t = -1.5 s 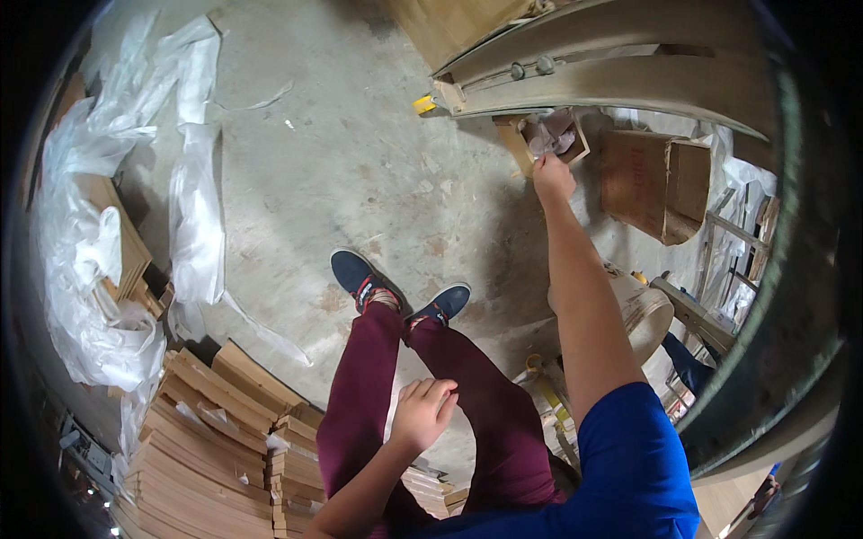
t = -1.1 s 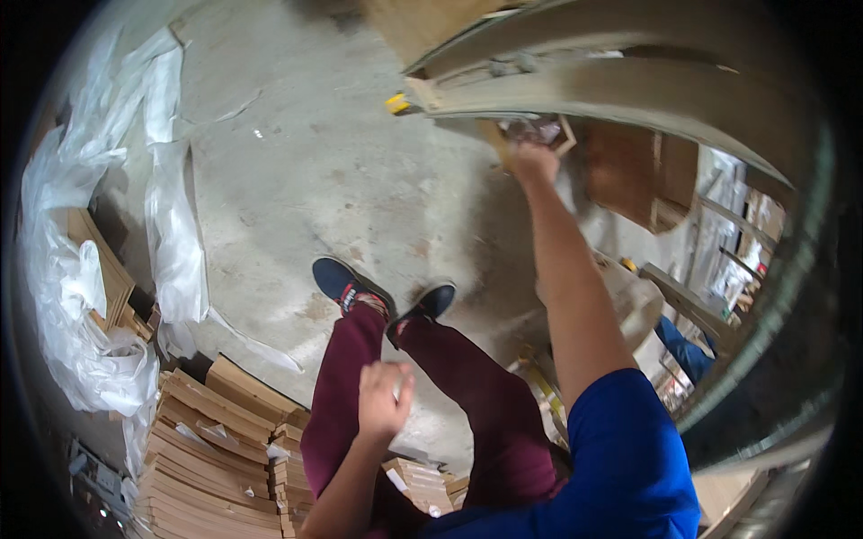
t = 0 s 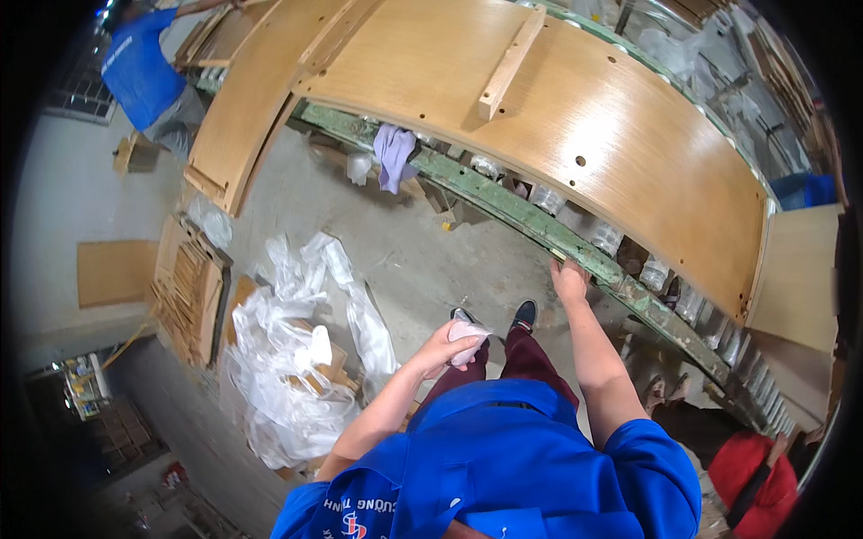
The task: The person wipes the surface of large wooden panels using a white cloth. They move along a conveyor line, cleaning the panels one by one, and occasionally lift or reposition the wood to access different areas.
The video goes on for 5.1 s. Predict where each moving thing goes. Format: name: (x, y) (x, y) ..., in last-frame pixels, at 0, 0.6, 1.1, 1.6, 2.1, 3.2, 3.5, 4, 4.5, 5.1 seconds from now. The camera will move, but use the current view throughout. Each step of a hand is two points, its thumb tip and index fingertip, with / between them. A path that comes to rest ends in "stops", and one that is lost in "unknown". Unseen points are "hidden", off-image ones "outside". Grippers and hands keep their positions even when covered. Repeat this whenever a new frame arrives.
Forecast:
small pinkish-white cloth-like pouch: (467, 340) (462, 334) (545, 280) (543, 278) (540, 277) (542, 277) (543, 289) (549, 276) stops
small blade with pale handle: (558, 256) (556, 271) (588, 280) (575, 265) (561, 263) (563, 257) (563, 256) (573, 265) (564, 266) (569, 271)
left hand: (476, 339)/(475, 330) (469, 323)/(468, 324) (552, 267)/(550, 275) (546, 259)/(547, 271) (542, 256)/(547, 268) (550, 263)/(549, 270) (559, 289)/(553, 279) (553, 258)/(553, 270) (545, 257)/(551, 272) (553, 263)/(555, 272)
right hand: (555, 255)/(567, 251) (561, 276)/(562, 273) (588, 304)/(594, 280) (581, 277)/(574, 251) (571, 274)/(560, 251) (570, 270)/(560, 247) (567, 280)/(561, 278) (566, 262)/(569, 259) (572, 276)/(564, 253) (577, 280)/(568, 260)

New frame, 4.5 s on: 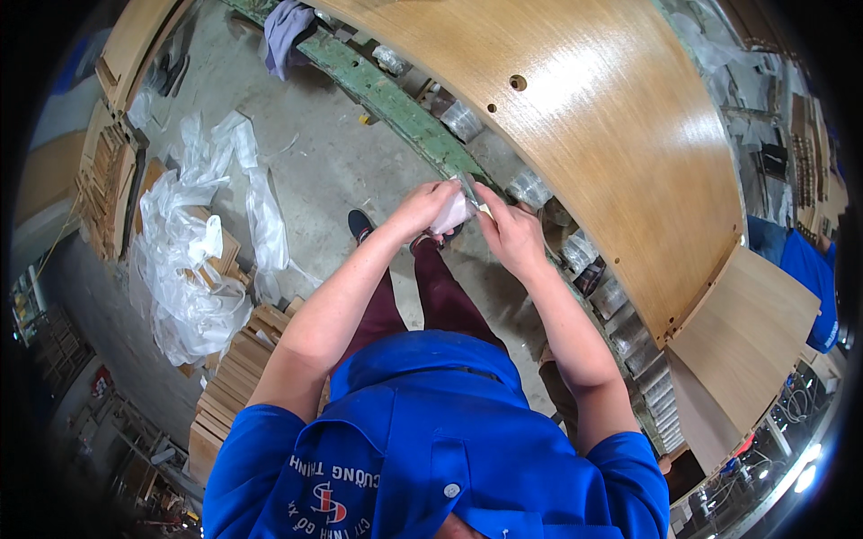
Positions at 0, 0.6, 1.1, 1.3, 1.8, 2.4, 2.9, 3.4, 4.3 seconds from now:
small pinkish-white cloth-like pouch: (452, 210) (453, 210) (450, 211) (450, 215) (423, 259) (453, 229) (452, 216) stops
small blade with pale handle: (476, 201) (480, 209) (492, 198) (491, 197) (458, 205) (486, 192) (480, 205) stops
left hand: (456, 181)/(461, 200) (463, 192)/(466, 202) (469, 210)/(468, 200) (468, 224)/(466, 204) (424, 201)/(460, 248) (465, 208)/(467, 218) (462, 187)/(464, 204) (457, 184)/(464, 202) (455, 182)/(460, 197)
right hand: (484, 216)/(479, 185) (488, 223)/(482, 195) (491, 220)/(483, 204) (483, 213)/(482, 205) (464, 245)/(456, 230) (483, 202)/(480, 188) (488, 219)/(482, 191) (487, 221)/(479, 194) (486, 228)/(477, 203)

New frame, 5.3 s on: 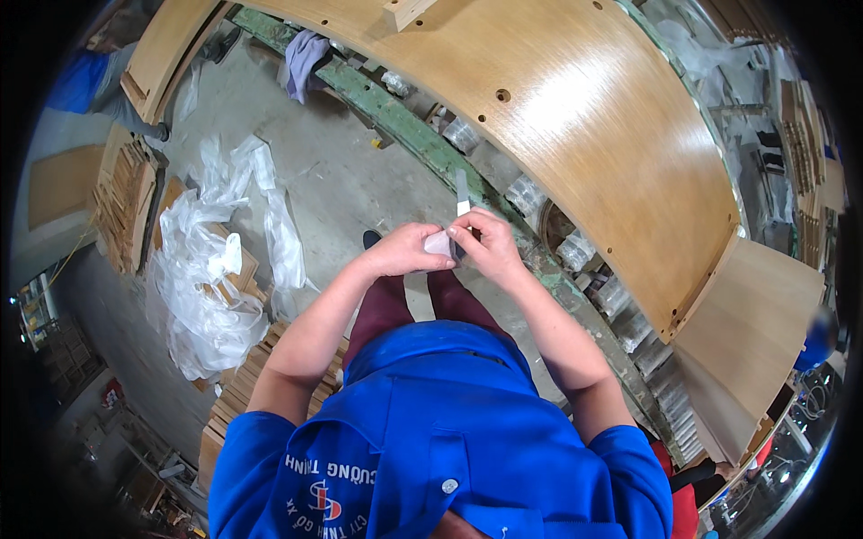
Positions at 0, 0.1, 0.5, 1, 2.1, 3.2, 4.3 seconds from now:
small pinkish-white cloth-like pouch: (438, 245) (436, 249) (445, 220) (443, 219) (442, 219) (436, 214) (440, 211)
small blade with pale handle: (462, 197) (489, 189) (502, 233) (488, 226) (468, 217) hidden (496, 250)
left hand: (450, 261)/(446, 252) (450, 250)/(450, 248) (463, 201)/(460, 218) (463, 199)/(458, 219) (460, 197)/(461, 212) (459, 198)/(450, 213) (448, 226)/(452, 210)
right hand: (456, 229)/(457, 227) (476, 216)/(477, 219) (509, 249)/(507, 221) (489, 238)/(488, 206) (481, 241)/(474, 211) (488, 236)/(475, 206) (502, 269)/(499, 244)

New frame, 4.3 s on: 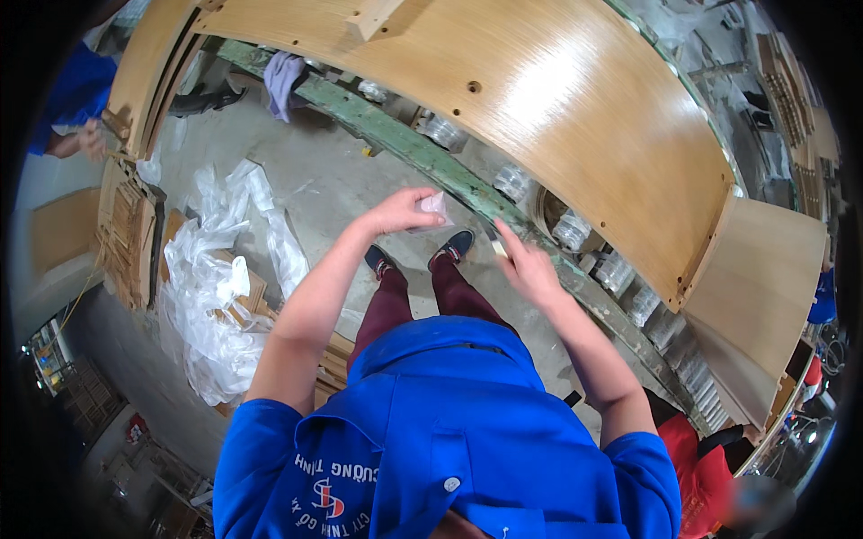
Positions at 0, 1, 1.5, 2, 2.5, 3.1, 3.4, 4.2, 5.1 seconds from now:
small pinkish-white cloth-like pouch: (434, 208) (312, 233) (514, 246) (546, 155) outside outside outside outside (430, 45)
left hand: (443, 221)/(446, 206) (326, 248)/(310, 203) (505, 287)/(525, 229) (299, 271)/(298, 253) (260, 225)/(262, 213) (252, 181)/(255, 171) (255, 163)/(259, 155) (255, 148)/(261, 143) (265, 141)/(274, 138)
right hand: (502, 258)/(496, 234) (389, 212)/(375, 198) (540, 240)/(508, 214) (576, 152)/(546, 122) outside outside outside outside (418, 50)/(445, 35)

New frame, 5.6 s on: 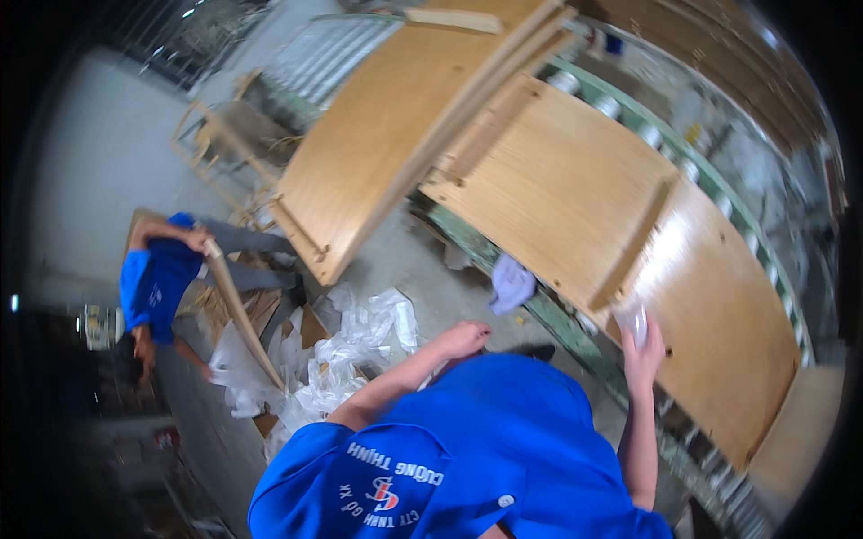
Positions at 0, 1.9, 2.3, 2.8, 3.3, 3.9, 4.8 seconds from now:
small pinkish-white cloth-like pouch: (631, 319) (562, 164) (543, 162) (545, 171) (550, 175) (513, 143) (486, 113)
left hand: (487, 338)/(491, 333) (397, 365)/(394, 365) (412, 311)/(412, 300) (451, 236)/(448, 247) (455, 267)/(453, 242) (517, 239)/(524, 231) (539, 236)/(539, 232)
right hand: (629, 332)/(645, 313) (557, 160)/(544, 143) (541, 156)/(524, 141) (550, 162)/(532, 150) (552, 164)/(534, 153) (515, 124)/(506, 126) (482, 110)/(484, 105)

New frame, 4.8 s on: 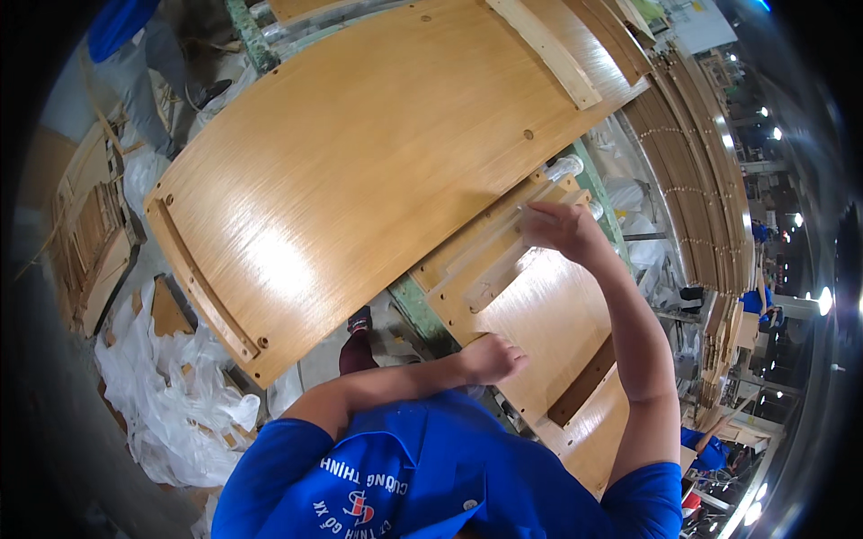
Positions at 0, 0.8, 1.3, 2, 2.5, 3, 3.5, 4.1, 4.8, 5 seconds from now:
small pinkish-white cloth-like pouch: (534, 226) (588, 170) (580, 169) (537, 207) (521, 222) (463, 270) (454, 290) (478, 320) (508, 357) (523, 375)
left hand: (516, 365)/(518, 360) (516, 370)/(514, 367) (516, 370)/(512, 368) (515, 365)/(512, 361) (516, 361)/(512, 356) (516, 359)/(514, 354) (482, 388)/(490, 381) (379, 365)/(381, 360) (338, 392)/(335, 388) (348, 400)/(345, 396)
right hand: (535, 224)/(533, 207) (586, 168)/(590, 155) (579, 166)/(582, 155) (533, 212)/(534, 192) (517, 229)/(517, 207) (464, 280)/(461, 250) (454, 300)/(449, 269) (475, 325)/(484, 301) (504, 361)/(514, 342) (519, 379)/(529, 362)

